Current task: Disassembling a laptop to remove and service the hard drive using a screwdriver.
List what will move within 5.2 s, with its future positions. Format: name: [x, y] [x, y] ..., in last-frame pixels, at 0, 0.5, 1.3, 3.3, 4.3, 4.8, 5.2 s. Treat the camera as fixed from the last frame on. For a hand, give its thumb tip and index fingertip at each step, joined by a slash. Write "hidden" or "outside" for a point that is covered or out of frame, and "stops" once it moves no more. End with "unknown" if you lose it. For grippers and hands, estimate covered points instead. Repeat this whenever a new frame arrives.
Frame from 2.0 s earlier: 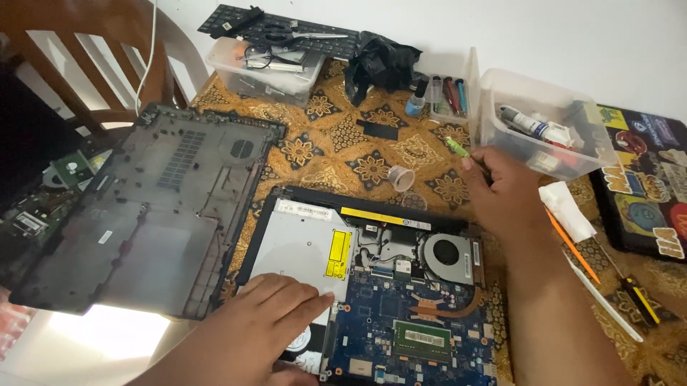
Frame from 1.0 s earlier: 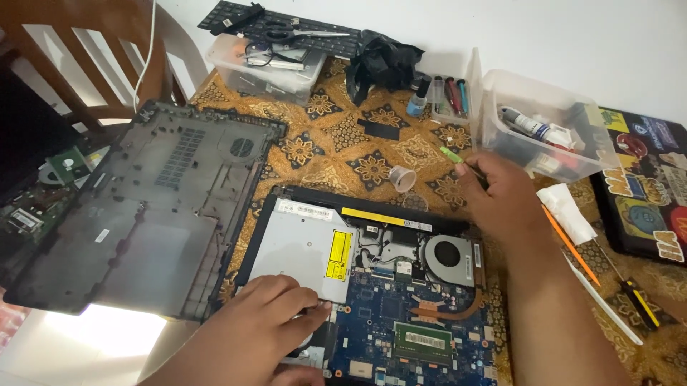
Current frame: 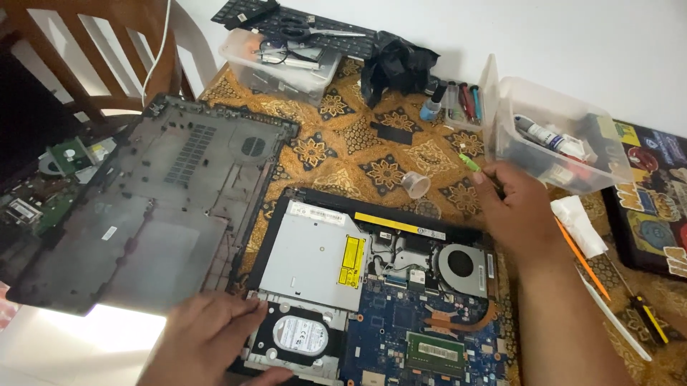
green precision screwdriver: [473, 166] [469, 159] [468, 161] [464, 180] [458, 179] [459, 175] [476, 172]
left hand: [290, 375]/[265, 308] [298, 371]/[265, 306] [282, 384]/[270, 326] unknown
right hand: [475, 174]/[471, 177] [472, 173]/[461, 178] [473, 174]/[461, 176] [465, 181]/[464, 183] [462, 181]/[460, 178] [464, 176]/[461, 173] [494, 164]/[494, 162]

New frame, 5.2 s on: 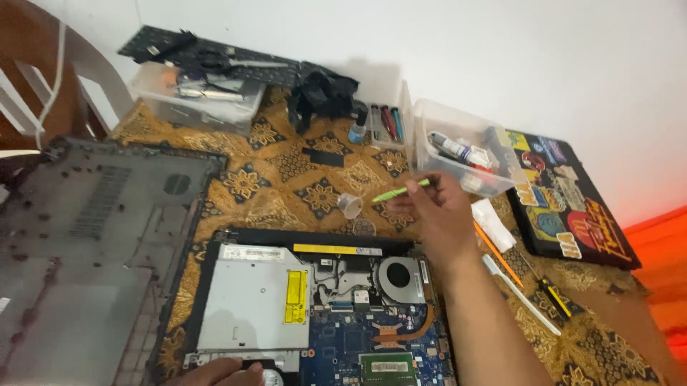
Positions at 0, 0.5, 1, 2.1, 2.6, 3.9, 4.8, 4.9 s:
green precision screwdriver: [398, 192] [391, 305] [373, 360] outside [368, 372] outside outside outside
left hand: [267, 362]/[255, 379] outside/[285, 355] outside outside outside/[269, 385] outside stops
right hand: [412, 184]/[412, 182] [417, 285]/[409, 291] [402, 346]/[398, 333] outside [357, 375]/[382, 359] outside outside outside

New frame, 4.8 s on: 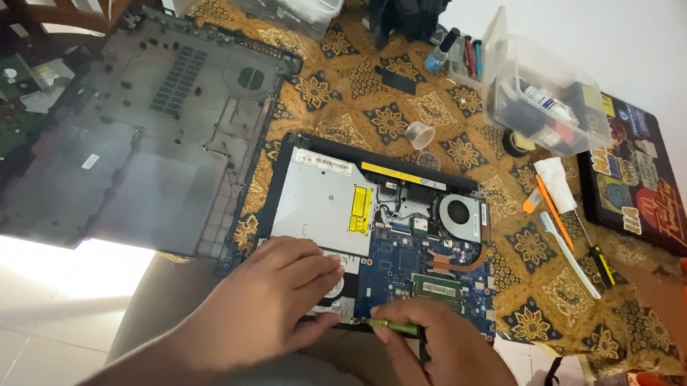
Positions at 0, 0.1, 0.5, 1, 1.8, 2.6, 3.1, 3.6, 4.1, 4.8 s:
green precision screwdriver: [395, 325] [395, 327] [391, 332] [386, 337] [393, 333] [393, 328] [398, 324] [396, 324] [376, 321] [382, 313]
left hand: [337, 315]/[337, 278] [338, 314]/[338, 278] [338, 317]/[338, 278] [338, 313]/[336, 277] [338, 314]/[336, 277] [336, 314]/[337, 277] [334, 315]/[335, 277] [335, 314]/[336, 276] [334, 315]/[337, 280] [352, 319]/[359, 324]
right hand: [375, 320]/[375, 306] [374, 321]/[372, 308] [371, 328]/[366, 314] [375, 337]/[364, 319] [375, 329]/[367, 317] [365, 317]/[365, 307] [389, 320]/[400, 311] [385, 321]/[402, 314] [368, 315]/[376, 308] [370, 317]/[379, 280]

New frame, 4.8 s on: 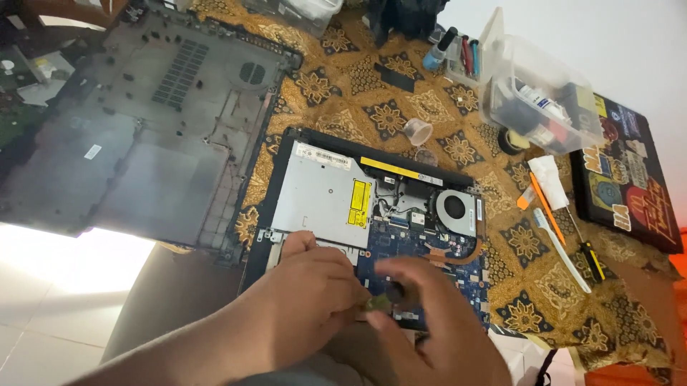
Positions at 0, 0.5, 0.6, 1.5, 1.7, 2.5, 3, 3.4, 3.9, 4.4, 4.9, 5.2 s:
green precision screwdriver: [383, 301] [393, 310] [392, 310] [389, 310] [386, 314] [389, 317] [394, 313] [394, 323] [373, 306] [465, 276] [458, 277] [454, 278]
left hand: [354, 307]/[361, 311] [359, 308]/[373, 316] [358, 307]/[372, 325] [361, 317]/[375, 321] [364, 320]/[375, 315] [372, 325]/[375, 315] [344, 307]/[363, 328] [351, 325]/[360, 318] [359, 311]/[349, 316] [327, 309]/[326, 268] [329, 311]/[332, 259] [333, 313]/[330, 261]
right hand: [372, 303]/[381, 270] [373, 313]/[377, 285] [386, 320]/[370, 300] [364, 321]/[376, 298] [358, 320]/[386, 325] [355, 318]/[398, 328] [373, 316]/[372, 309] [348, 316]/[376, 324] [367, 307]/[356, 305] [482, 274]/[466, 272] [473, 273]/[458, 271] [467, 273]/[453, 271]

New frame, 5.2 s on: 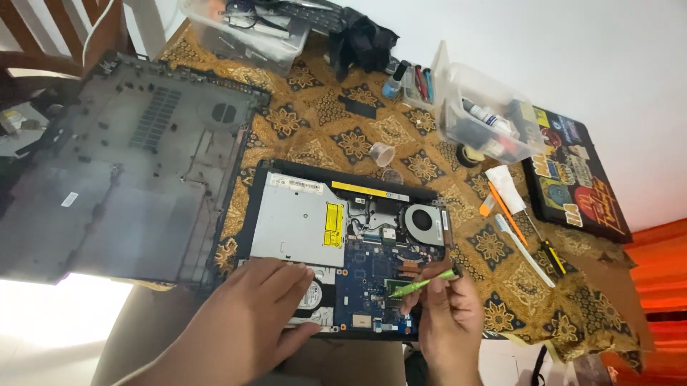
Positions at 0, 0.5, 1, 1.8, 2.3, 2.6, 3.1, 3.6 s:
green precision screwdriver: [423, 283] [422, 286] [443, 274] [419, 153] [423, 154] [447, 157] [403, 276] [393, 287]
left hand: [316, 330]/[309, 281] [315, 329]/[311, 277] [316, 325]/[310, 277] [311, 334]/[307, 275] [309, 337]/[307, 274] [317, 330]/[310, 274] [341, 314]/[340, 274] [336, 307]/[337, 294]
right hand: [433, 278]/[422, 277] [431, 281]/[420, 281] [452, 270]/[445, 265] [417, 158]/[415, 148] [423, 159]/[421, 149] [455, 158]/[447, 158] [429, 271]/[421, 263] [411, 288]/[410, 272]

